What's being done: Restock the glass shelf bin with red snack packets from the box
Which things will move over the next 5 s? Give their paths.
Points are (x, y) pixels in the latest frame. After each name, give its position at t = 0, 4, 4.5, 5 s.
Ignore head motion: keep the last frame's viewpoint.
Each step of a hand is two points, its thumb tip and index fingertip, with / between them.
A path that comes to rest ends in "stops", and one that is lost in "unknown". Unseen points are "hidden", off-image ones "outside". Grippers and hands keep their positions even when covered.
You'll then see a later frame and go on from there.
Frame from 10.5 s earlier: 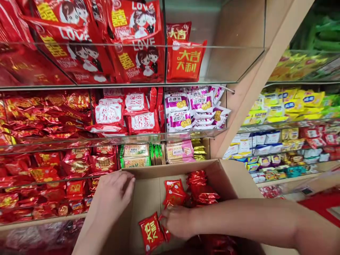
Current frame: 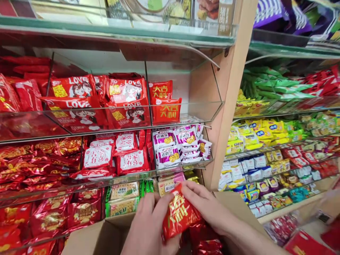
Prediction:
bunch of red snack packets: (180, 211) (163, 173) (160, 91) (159, 91)
right hand: (183, 191)/(176, 195) (180, 177)/(175, 169) (166, 84)/(163, 81) (161, 93)/(164, 75)

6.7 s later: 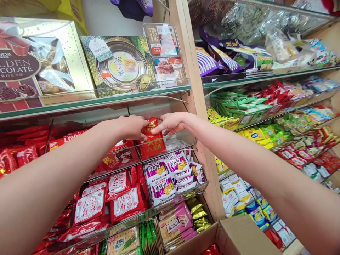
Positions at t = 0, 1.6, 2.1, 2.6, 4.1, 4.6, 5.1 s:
red snack packet with gold characters: hidden hidden hidden outside (164, 121) (147, 128) (147, 129)
left hand: (147, 139)/(151, 126) (170, 222)/(173, 225) unknown
right hand: (151, 135)/(152, 132) (153, 127)/(159, 126) (199, 195)/(194, 194) outside (174, 129)/(169, 118) (150, 129)/(154, 120) (150, 132)/(151, 116)

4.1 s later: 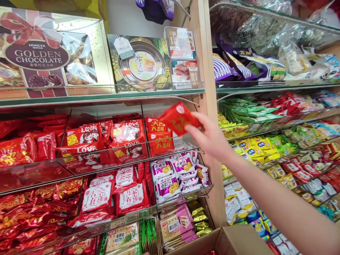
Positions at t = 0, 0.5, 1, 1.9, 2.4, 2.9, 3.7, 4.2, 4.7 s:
red snack packet with gold characters: (180, 118) (157, 125) (157, 126) (160, 124) (161, 124) (161, 124) stops
right hand: (189, 127)/(184, 117) (160, 126)/(165, 118) (160, 129)/(162, 114) (163, 122)/(164, 122) (167, 122)/(167, 122) (166, 129)/(166, 126) (195, 221)/(185, 219) outside outside

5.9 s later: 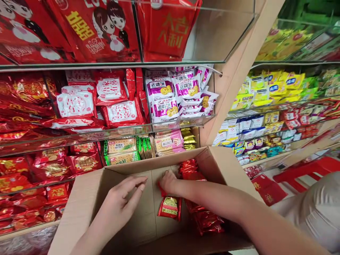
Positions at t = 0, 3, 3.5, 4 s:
red snack packet with gold characters: (164, 191) hidden (189, 45) (189, 45)
red snack packet with gold label: (170, 208) hidden (173, 206) (173, 189)

